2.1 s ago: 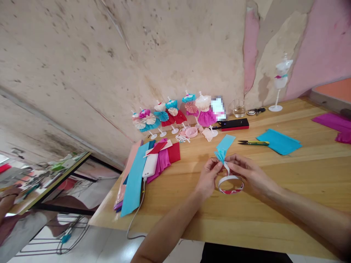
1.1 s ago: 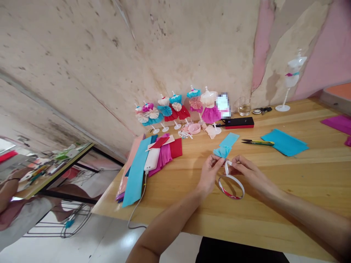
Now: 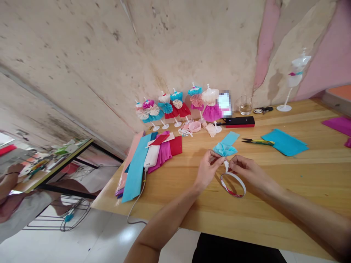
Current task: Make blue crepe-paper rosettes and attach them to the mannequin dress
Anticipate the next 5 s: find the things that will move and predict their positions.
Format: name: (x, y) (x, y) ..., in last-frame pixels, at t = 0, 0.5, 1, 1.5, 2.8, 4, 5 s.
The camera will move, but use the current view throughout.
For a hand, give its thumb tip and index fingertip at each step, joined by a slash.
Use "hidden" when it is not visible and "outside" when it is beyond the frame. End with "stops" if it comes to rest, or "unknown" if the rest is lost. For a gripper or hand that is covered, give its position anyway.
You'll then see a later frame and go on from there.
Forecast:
blue crepe-paper rosette: (224, 150) (234, 167) (232, 165) (233, 161) (231, 162) stops
thin roll of white tape: (233, 184) (230, 191) (226, 190) (225, 185) (217, 187) (214, 188) (225, 187)
left hand: (225, 158)/(220, 159) (231, 175)/(232, 168) (229, 171)/(227, 162) (230, 168)/(224, 160) (223, 164)/(223, 163) (225, 166)/(225, 166) (220, 160)/(224, 163)
right hand: (231, 164)/(231, 169) (230, 171)/(220, 158) (231, 170)/(226, 158) (228, 161)/(232, 152) (228, 166)/(228, 154) (229, 164)/(232, 153) (232, 168)/(225, 161)

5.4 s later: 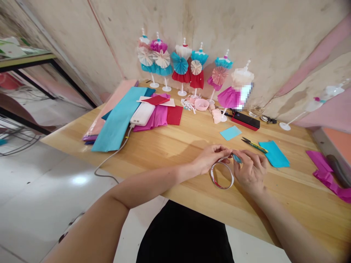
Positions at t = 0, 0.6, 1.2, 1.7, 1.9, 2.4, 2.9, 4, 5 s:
blue crepe-paper rosette: (236, 158) (239, 155) (243, 157) (244, 157) (244, 156) (241, 157) hidden hidden (240, 159)
thin roll of white tape: (222, 175) (217, 171) (221, 173) (222, 171) (219, 170) (217, 173) (221, 172) (218, 173) (216, 170)
right hand: (235, 159)/(236, 152) (235, 158)/(237, 145) (236, 155)/(237, 153) (238, 154)/(239, 152) (238, 154)/(239, 151) (236, 157)/(236, 153) (234, 158)/(231, 155) (235, 161)/(231, 158) (234, 158)/(234, 156)

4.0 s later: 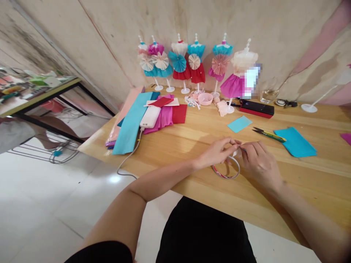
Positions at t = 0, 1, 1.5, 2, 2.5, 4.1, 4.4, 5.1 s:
blue crepe-paper rosette: hidden (248, 151) (247, 153) (269, 142) (271, 155) (340, 116) (337, 116) (296, 127)
thin roll of white tape: (226, 167) (224, 164) (222, 166) (223, 171) (224, 156) (300, 116) stops
left hand: (239, 147)/(240, 149) (238, 150)/(239, 149) (243, 152)/(241, 151) (246, 160)/(242, 159) (240, 142)/(236, 145) (290, 144)/(282, 133) (304, 165)/(291, 151) (288, 145)/(295, 121)
right hand: (243, 153)/(238, 151) (242, 150)/(242, 148) (243, 150)/(245, 152) (262, 139)/(262, 142) (272, 142)/(262, 146) outside/(345, 114) (345, 103)/outside (311, 117)/(299, 117)

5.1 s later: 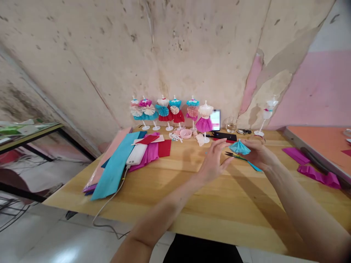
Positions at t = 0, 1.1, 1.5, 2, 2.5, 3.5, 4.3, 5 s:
blue crepe-paper rosette: (240, 148) (222, 167) (213, 168) (211, 167) (211, 167) (212, 170) (211, 170) (213, 175)
left hand: (234, 160)/(232, 145) (221, 165)/(221, 155) (213, 166)/(211, 159) (212, 165)/(207, 159) (212, 165)/(207, 160) (214, 171)/(207, 162) (212, 172)/(207, 164) (212, 178)/(211, 166)
right hand: (243, 141)/(239, 142) (222, 162)/(219, 164) (220, 159)/(215, 166) (214, 169)/(217, 173) (215, 167)/(222, 174) (214, 169)/(216, 170) (218, 162)/(218, 165) (213, 167)/(215, 167)

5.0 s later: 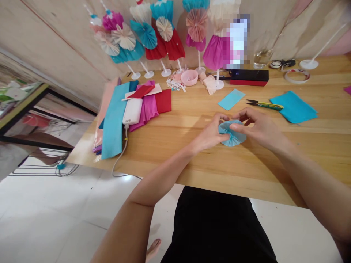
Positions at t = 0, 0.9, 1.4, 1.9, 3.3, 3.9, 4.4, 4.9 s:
blue crepe-paper rosette: (232, 133) (229, 127) (230, 125) (230, 124) (231, 133) (230, 130) (230, 126) (232, 132)
left hand: (230, 136)/(229, 120) (231, 130)/(226, 119) (232, 122)/(226, 114) (233, 121)/(230, 118) (236, 129)/(234, 128) (235, 125)/(235, 123) (231, 127)/(229, 118) (234, 132)/(230, 120)
right hand: (234, 123)/(236, 122) (245, 112)/(245, 117) (238, 119)/(238, 123) (241, 116)/(240, 116) (242, 114)/(239, 120) (250, 109)/(250, 115) (255, 111)/(255, 112) (254, 108)/(249, 113)

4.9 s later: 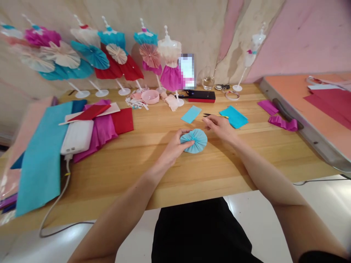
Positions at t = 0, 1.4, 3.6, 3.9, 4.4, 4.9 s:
blue crepe-paper rosette: (194, 141) (191, 136) (174, 75) (169, 67) (170, 67) (171, 64)
left hand: (195, 141)/(192, 131) (192, 133)/(193, 130) (169, 74)/(161, 69) (164, 69)/(158, 64) (166, 67)/(159, 64) (172, 65)/(161, 49)
right hand: (206, 120)/(204, 124) (195, 128)/(197, 131) unknown

